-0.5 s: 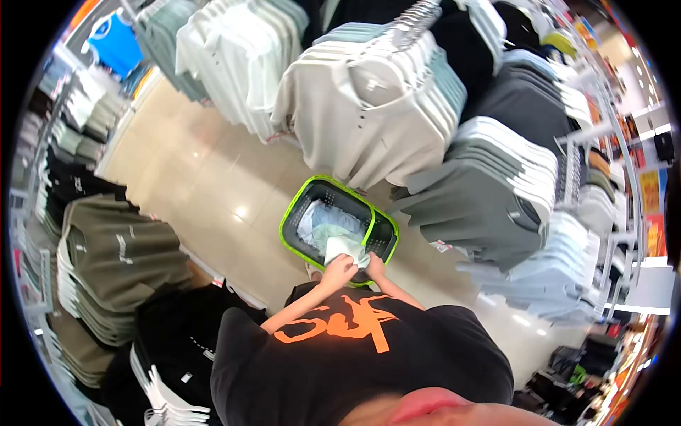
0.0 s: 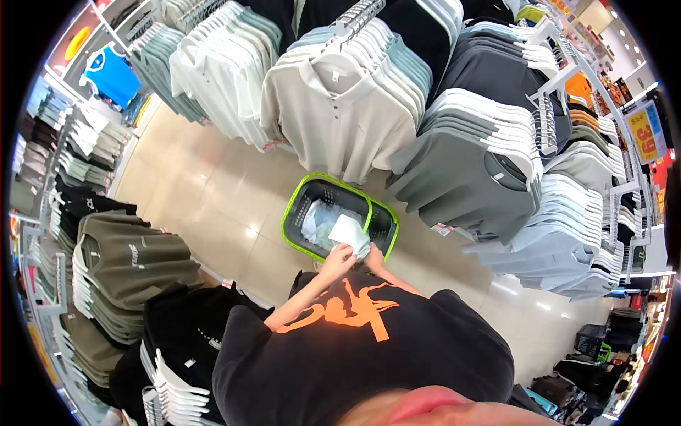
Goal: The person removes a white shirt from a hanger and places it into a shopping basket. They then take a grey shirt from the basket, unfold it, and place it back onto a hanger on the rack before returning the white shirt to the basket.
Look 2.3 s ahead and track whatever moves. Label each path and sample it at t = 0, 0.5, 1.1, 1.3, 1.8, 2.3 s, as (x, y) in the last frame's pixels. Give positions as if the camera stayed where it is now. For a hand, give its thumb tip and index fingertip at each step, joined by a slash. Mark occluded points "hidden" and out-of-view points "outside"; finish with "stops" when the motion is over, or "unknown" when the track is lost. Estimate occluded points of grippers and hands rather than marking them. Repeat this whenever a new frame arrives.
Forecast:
pale mint-white shirt: (347, 232) (350, 253) (342, 242) (338, 233) (351, 241) (364, 254)
left hand: (355, 257)/(351, 255) (357, 276)/(356, 273) (336, 260)/(334, 262) (339, 251)/(334, 253) (357, 264)/(353, 263) (363, 278)/(362, 275)
right hand: (366, 253)/(367, 244) (376, 270)/(376, 264) (364, 257)/(366, 251) (358, 255)/(359, 251) (358, 272)/(359, 251) (359, 277)/(362, 272)

